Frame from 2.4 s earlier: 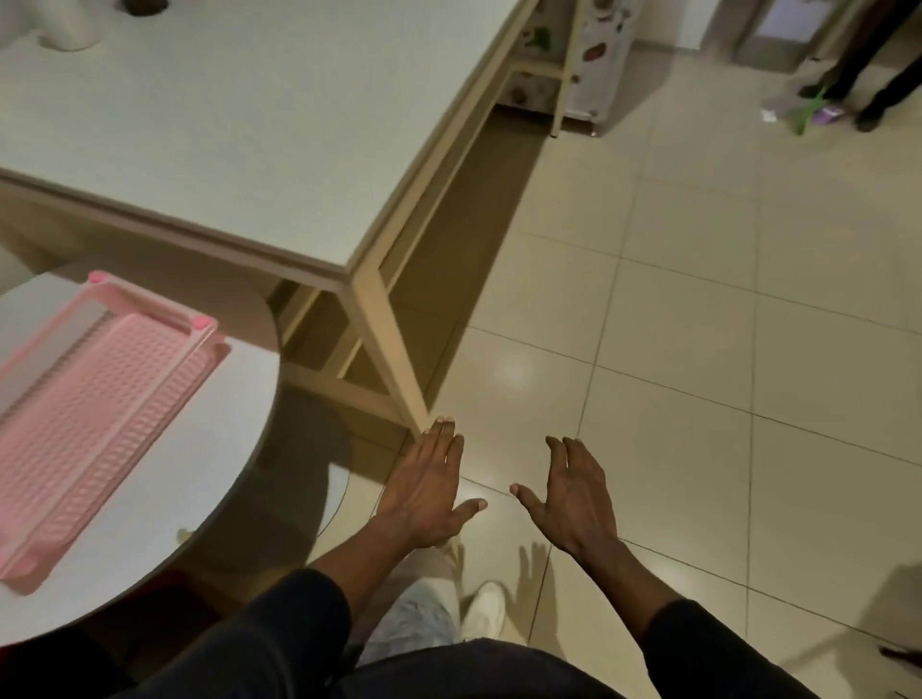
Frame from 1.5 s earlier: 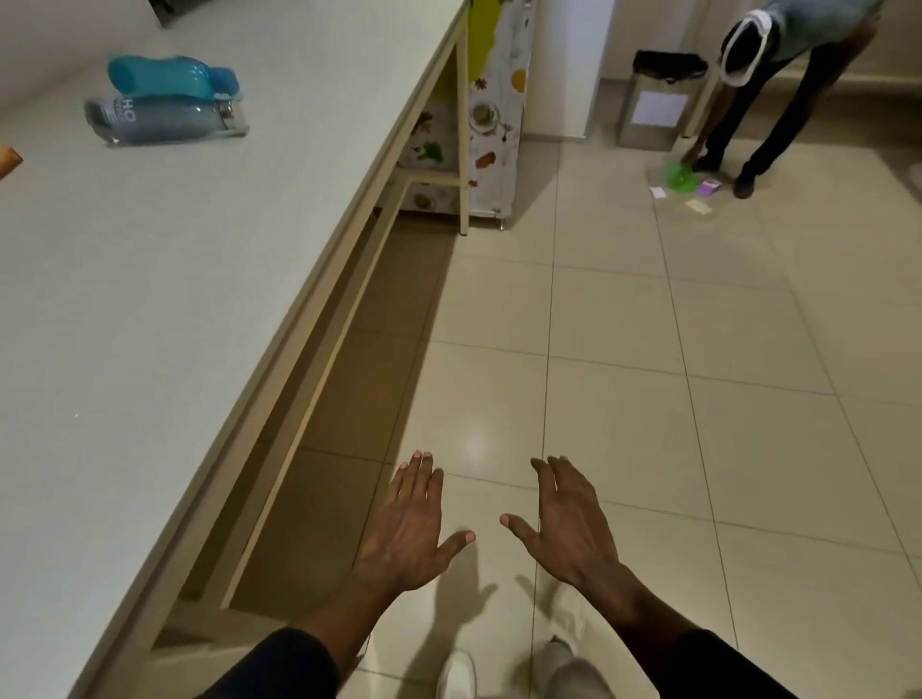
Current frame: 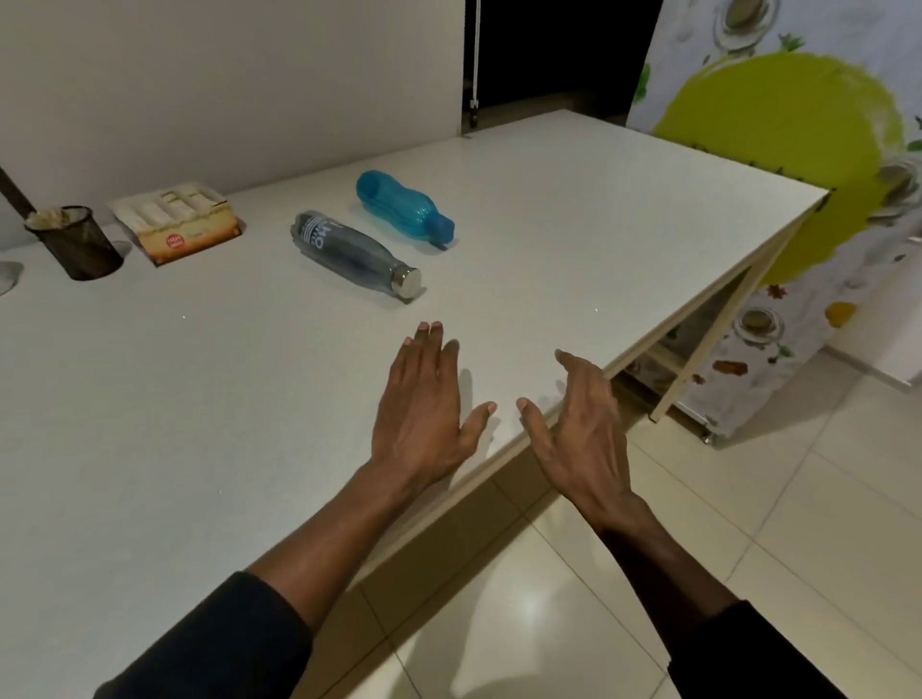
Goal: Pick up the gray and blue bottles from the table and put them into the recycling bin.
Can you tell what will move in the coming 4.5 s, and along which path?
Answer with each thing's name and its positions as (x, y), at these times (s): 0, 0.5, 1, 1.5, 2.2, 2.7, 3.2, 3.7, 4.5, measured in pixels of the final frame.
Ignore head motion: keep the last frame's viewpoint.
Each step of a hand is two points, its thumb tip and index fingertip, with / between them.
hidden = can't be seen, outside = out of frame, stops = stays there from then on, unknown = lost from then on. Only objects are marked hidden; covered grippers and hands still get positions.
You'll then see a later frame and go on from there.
gray water bottle: (354, 255) (354, 255) (356, 258) (336, 268) (138, 503) outside outside hidden hidden
blue water bottle: (403, 208) (403, 208) (403, 205) (396, 220) (267, 346) outside outside outside hidden
left hand: (490, 390)/(444, 328) (403, 264)/(346, 239) (378, 227)/(315, 253) (362, 255)/(312, 263) (204, 491)/(76, 567) outside unknown
right hand: (522, 396)/(558, 351) (456, 256)/(475, 221) (398, 215)/(421, 187) (389, 229)/(406, 199) (285, 375)/(260, 315) outside outside outside unknown

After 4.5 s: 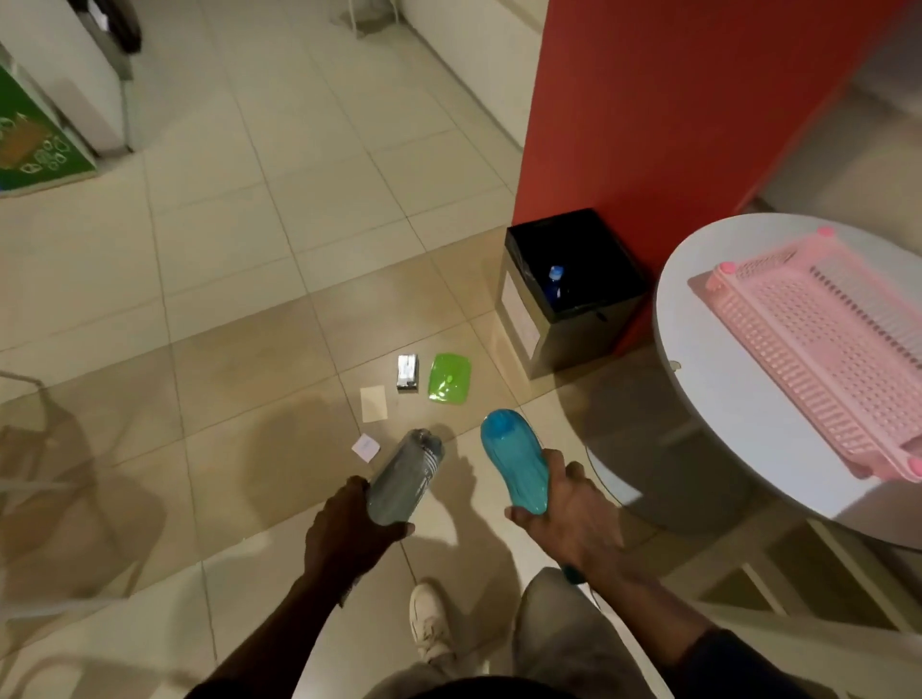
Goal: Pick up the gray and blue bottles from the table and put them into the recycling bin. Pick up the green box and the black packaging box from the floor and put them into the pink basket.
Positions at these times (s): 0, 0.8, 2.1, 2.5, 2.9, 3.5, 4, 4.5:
gray water bottle: (395, 493) (492, 300) (562, 231) (578, 233) (582, 238) hidden hidden hidden
blue water bottle: (526, 478) (576, 290) (599, 242) (604, 247) (593, 244) hidden hidden hidden
left hand: (421, 527)/(376, 497) (505, 316)/(471, 295) (567, 239)/(550, 227) (582, 243)/(565, 229) (571, 251)/(555, 224) (540, 269)/(535, 240) (505, 288)/(483, 260) (470, 301)/(444, 273)
right hand: (507, 507)/(544, 458) (559, 310)/(592, 286) (583, 236)/(610, 255) (587, 241)/(617, 261) (575, 241)/(594, 261) (557, 251)/(578, 260) (526, 276)/(545, 270) (484, 277)/(501, 264)

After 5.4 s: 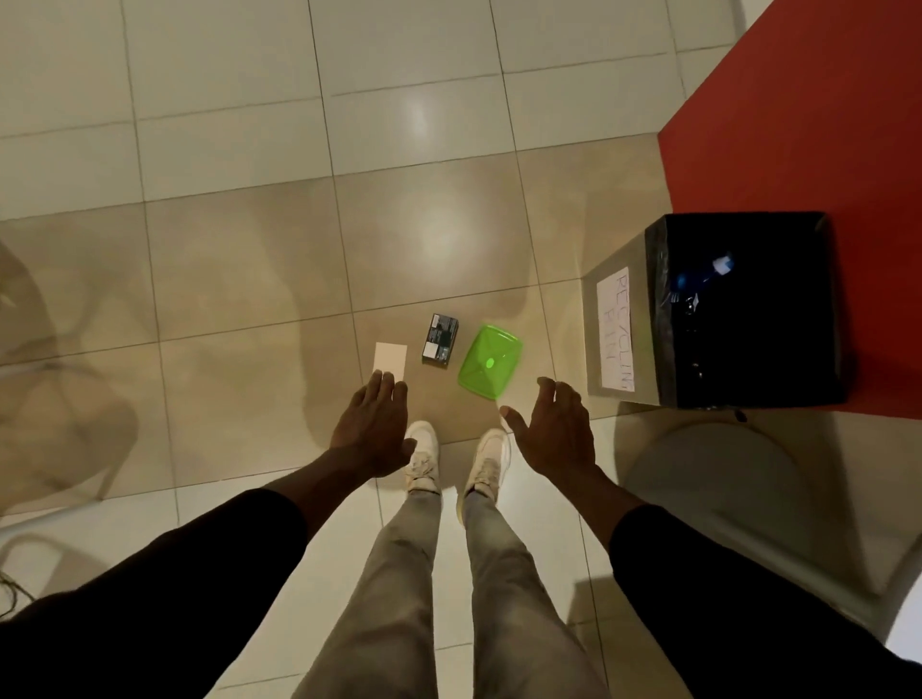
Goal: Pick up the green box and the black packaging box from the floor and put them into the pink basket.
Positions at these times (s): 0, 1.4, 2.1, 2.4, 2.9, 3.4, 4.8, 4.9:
flat green plastic box: (490, 362) (493, 366) (515, 408) (549, 431) (633, 472) (853, 619) outside outside
black packaging box: (441, 339) (443, 337) (457, 373) (476, 401) (529, 416) (676, 491) outside outside
left hand: (417, 437)/(397, 382) (450, 363)/(427, 342) (466, 409)/(441, 384) (488, 444)/(460, 413) (539, 480)/(512, 423) (675, 589)/(673, 506) outside outside
right hand: (506, 412)/(543, 392) (514, 385)/(525, 374) (539, 429)/(546, 428) (577, 457)/(581, 457) (666, 523)/(680, 535) outside outside outside

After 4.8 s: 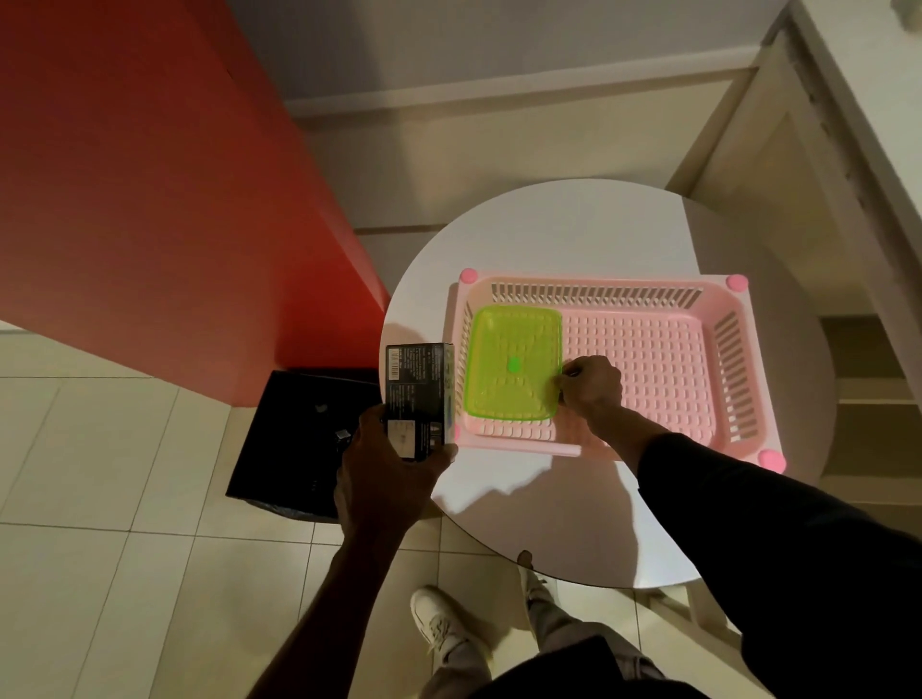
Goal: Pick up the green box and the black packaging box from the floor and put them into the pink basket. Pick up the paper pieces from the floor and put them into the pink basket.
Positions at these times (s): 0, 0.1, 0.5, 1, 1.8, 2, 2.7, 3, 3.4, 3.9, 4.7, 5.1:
black packaging box: (418, 401) (422, 399) (486, 378) (596, 336) (586, 338) stops
left hand: (456, 445)/(391, 408) (461, 442)/(398, 405) (518, 417)/(462, 384) (581, 477)/(517, 408) (544, 515)/(513, 430) (545, 518)/(514, 431) (415, 646)/(340, 600) outside outside outside outside outside
right hand: (564, 391)/(560, 389) (564, 387)/(560, 385) (551, 345)/(554, 368) (611, 346)/(629, 333) (597, 343)/(613, 337) (599, 337)/(622, 336) (373, 563)/(365, 506) outside outside outside outside outside

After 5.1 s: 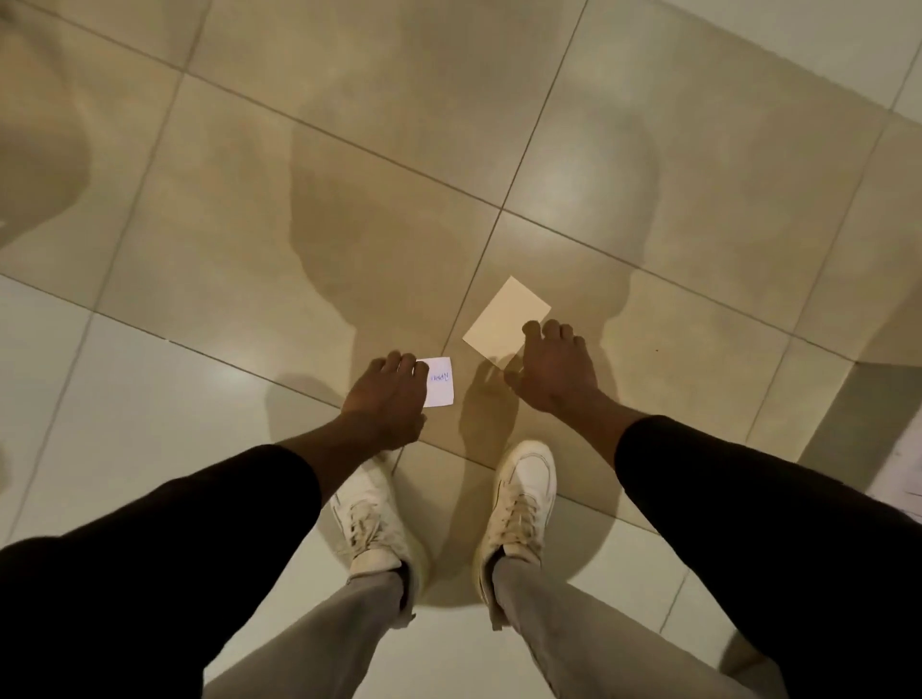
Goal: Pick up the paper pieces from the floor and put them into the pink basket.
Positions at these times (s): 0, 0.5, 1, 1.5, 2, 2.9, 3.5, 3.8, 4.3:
beige paper piece: (504, 321) (495, 322) (501, 347) (646, 424) outside hidden hidden hidden hidden
white paper note with writing: (435, 382) (439, 381) (447, 384) (519, 438) outside hidden hidden hidden hidden
left hand: (425, 416)/(416, 374) (417, 412)/(420, 368) (433, 394)/(429, 379) (492, 440)/(489, 419) outside unknown
right hand: (504, 370)/(531, 335) (499, 352)/(532, 301) (523, 351)/(536, 336) (680, 441)/(692, 434) outside unknown

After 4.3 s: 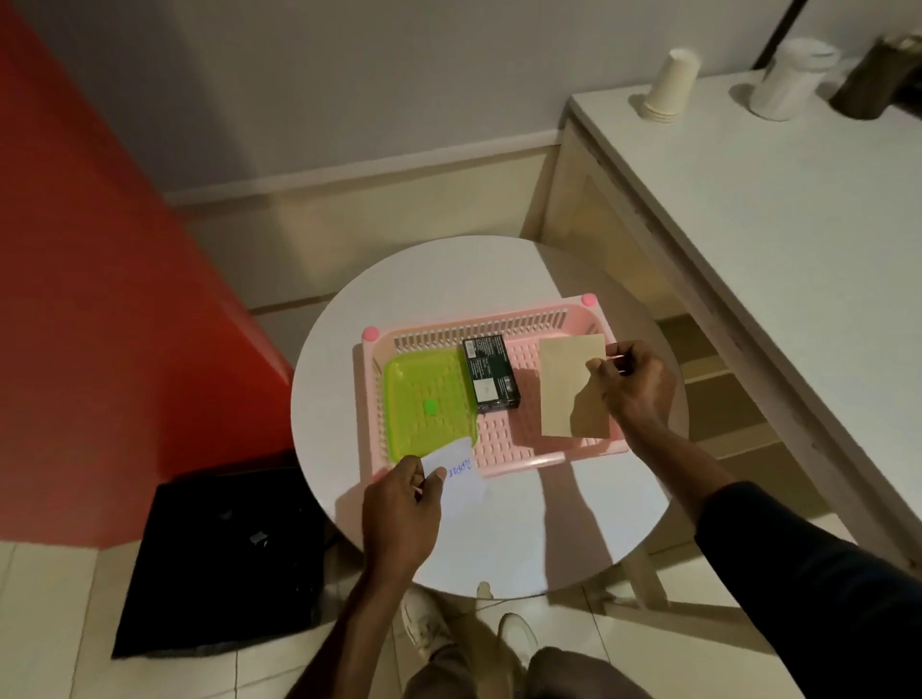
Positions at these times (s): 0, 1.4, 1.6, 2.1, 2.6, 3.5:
beige paper piece: (573, 386) (541, 359) stops
white paper note with writing: (452, 476) (489, 429) (500, 425) (512, 429) (512, 429) (496, 440)
left hand: (440, 467)/(414, 494) (478, 421)/(453, 441) (490, 418)/(466, 438) (459, 444)/(420, 427) (451, 454)/(371, 432) (455, 455)/(373, 427)
right hand: (595, 355)/(607, 353) (550, 359)/(554, 354) (523, 416)/(527, 409) (534, 409)/(528, 406) (527, 403)/(507, 403) (514, 436)/(506, 436)

